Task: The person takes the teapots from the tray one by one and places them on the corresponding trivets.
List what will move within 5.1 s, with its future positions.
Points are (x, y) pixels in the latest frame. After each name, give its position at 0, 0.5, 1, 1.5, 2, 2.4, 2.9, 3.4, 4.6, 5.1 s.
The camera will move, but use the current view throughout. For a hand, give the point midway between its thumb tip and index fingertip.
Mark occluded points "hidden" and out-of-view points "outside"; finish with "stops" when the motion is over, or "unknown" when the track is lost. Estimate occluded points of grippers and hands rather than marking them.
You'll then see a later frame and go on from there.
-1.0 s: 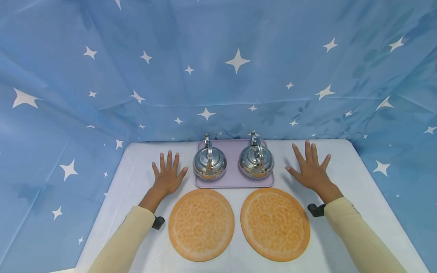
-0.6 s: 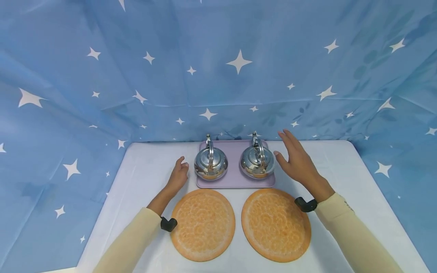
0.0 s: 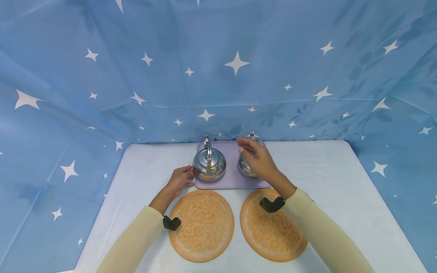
shiny steel teapot: (209, 164) (209, 164) (208, 164) (208, 164) (210, 169) (206, 177) (203, 196) (201, 209) (201, 226) (201, 226)
right hand: (242, 145) (223, 152) (212, 153) (210, 156) (209, 159) (207, 168) (205, 187) (202, 203) (199, 232) (218, 207)

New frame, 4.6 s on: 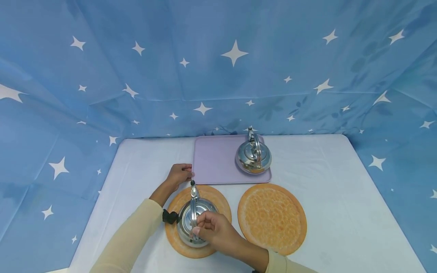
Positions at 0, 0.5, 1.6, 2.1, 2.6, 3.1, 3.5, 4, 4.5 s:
shiny steel teapot: (253, 156) (253, 156) (253, 156) (253, 156) (253, 156) (251, 159) (254, 163) (260, 169) (269, 190)
right hand: (196, 230) (215, 204) (276, 150) (263, 148) (262, 148) (261, 150) (264, 152) (273, 162) (285, 188)

